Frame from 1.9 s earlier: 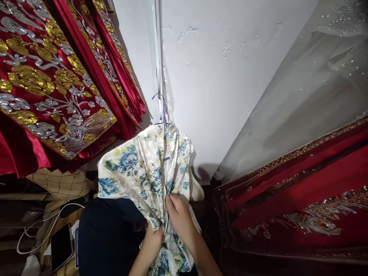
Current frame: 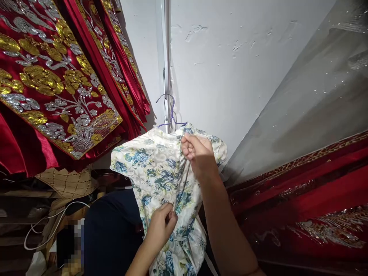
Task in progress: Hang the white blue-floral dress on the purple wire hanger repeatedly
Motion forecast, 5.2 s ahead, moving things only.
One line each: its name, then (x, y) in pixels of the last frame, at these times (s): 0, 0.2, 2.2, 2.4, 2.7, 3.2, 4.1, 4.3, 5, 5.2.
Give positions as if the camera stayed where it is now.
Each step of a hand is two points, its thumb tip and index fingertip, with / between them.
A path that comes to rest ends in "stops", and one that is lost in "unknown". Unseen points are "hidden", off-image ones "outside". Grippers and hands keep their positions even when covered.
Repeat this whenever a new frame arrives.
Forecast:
white blue-floral dress: (170, 195) (174, 198) (186, 237) (195, 239) (174, 229) (170, 227) (169, 207) (171, 203) (167, 210) (166, 216)
purple wire hanger: (171, 126) (171, 126) (171, 126) (171, 126) (171, 126) (171, 126) (180, 138) (180, 138) (180, 138) (176, 140)
left hand: (175, 214)/(171, 224) (173, 190)/(175, 190) (181, 263)/(191, 225) (186, 227)/(189, 224) (143, 189)/(146, 196) unknown
right hand: (184, 135)/(181, 143) (180, 154)/(177, 165) unknown

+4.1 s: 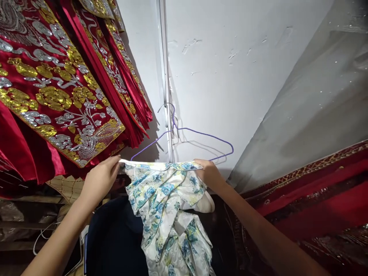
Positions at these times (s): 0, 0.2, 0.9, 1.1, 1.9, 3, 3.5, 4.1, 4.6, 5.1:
white blue-floral dress: (170, 215) (171, 210) (166, 219) (165, 225) (172, 219) hidden (171, 194) (180, 232) (131, 229) (157, 197)
purple wire hanger: (178, 144) (178, 144) (179, 144) (174, 146) (182, 145) hidden (170, 130) (162, 178) (130, 184) (161, 126)
left hand: (121, 164)/(123, 162) (130, 147)/(133, 145) (101, 151)/(105, 150) (123, 166)/(127, 172) (135, 144)/(140, 145) unknown

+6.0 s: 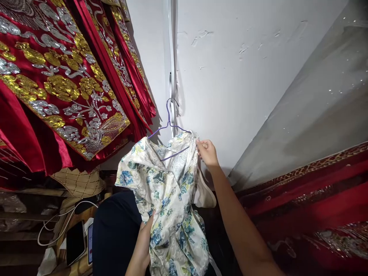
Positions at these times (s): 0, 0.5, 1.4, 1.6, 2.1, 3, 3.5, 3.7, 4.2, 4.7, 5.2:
white blue-floral dress: (171, 203) (170, 205) (165, 205) (173, 204) (182, 198) (173, 200) (172, 204) (183, 212) (187, 235) (185, 222) (171, 210)
left hand: (152, 212)/(147, 213) (152, 212)/(150, 209) (146, 213)/(127, 206) (177, 227)/(172, 215) (182, 220)/(179, 228) (174, 160)/(176, 160) (129, 168)/(128, 175) (161, 189)/(159, 190) (186, 215)/(190, 208) unknown
right hand: (196, 140)/(199, 146) (181, 177)/(180, 177) (181, 212)/(188, 222) (185, 227)/(190, 241) (181, 194)/(180, 201) (176, 163)/(175, 172) (175, 207)/(178, 217) (172, 231)/(174, 246) (195, 184)/(171, 196) (193, 194)/(198, 194) (185, 155)/(184, 156)

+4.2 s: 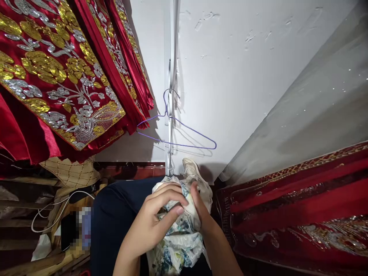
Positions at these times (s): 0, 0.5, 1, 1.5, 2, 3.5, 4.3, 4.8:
white blue-floral dress: (177, 228) (176, 216) (164, 203) (171, 203) (166, 207) hidden (154, 214) (174, 184)
purple wire hanger: (171, 132) (171, 132) (171, 132) (176, 138) (172, 137) hidden (147, 178) (185, 126)
right hand: (188, 178)/(164, 190) (186, 189)/(191, 188) (181, 149)/(179, 150) (195, 155)/(202, 163) (182, 159)/(195, 165) unknown

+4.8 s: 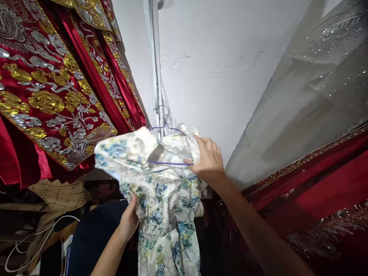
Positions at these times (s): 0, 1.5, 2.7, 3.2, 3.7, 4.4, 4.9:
white blue-floral dress: (164, 199) (169, 207) (168, 213) (171, 238) (160, 242) (158, 227) (160, 225)
purple wire hanger: (168, 144) (157, 150) (157, 150) (157, 150) (157, 150) (157, 150) (166, 154)
right hand: (188, 159)/(194, 137) (167, 197)/(164, 208) (166, 201)/(165, 213) (193, 197)/(188, 199) (159, 202)/(154, 228) (169, 166)/(164, 162) (177, 181)/(173, 179)

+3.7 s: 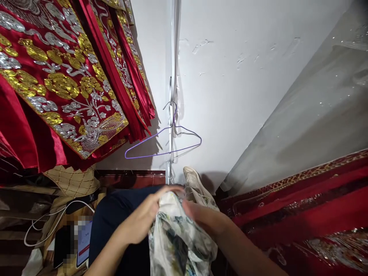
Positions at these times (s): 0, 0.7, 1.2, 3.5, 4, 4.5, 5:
white blue-floral dress: (179, 236) (169, 218) (172, 217) (142, 224) (159, 194) (176, 205) (161, 207)
purple wire hanger: (168, 142) (168, 142) (182, 146) (132, 175) (151, 128) (169, 141) (169, 141)
left hand: (161, 203)/(182, 192) (126, 195)/(116, 206) (142, 160)/(146, 155) unknown
right hand: (180, 195)/(171, 221) (179, 159)/(174, 155) (189, 175)/(184, 173) (188, 156)/(187, 169) (202, 122)/(203, 135) (232, 169)/(234, 166) (166, 186)/(170, 197)

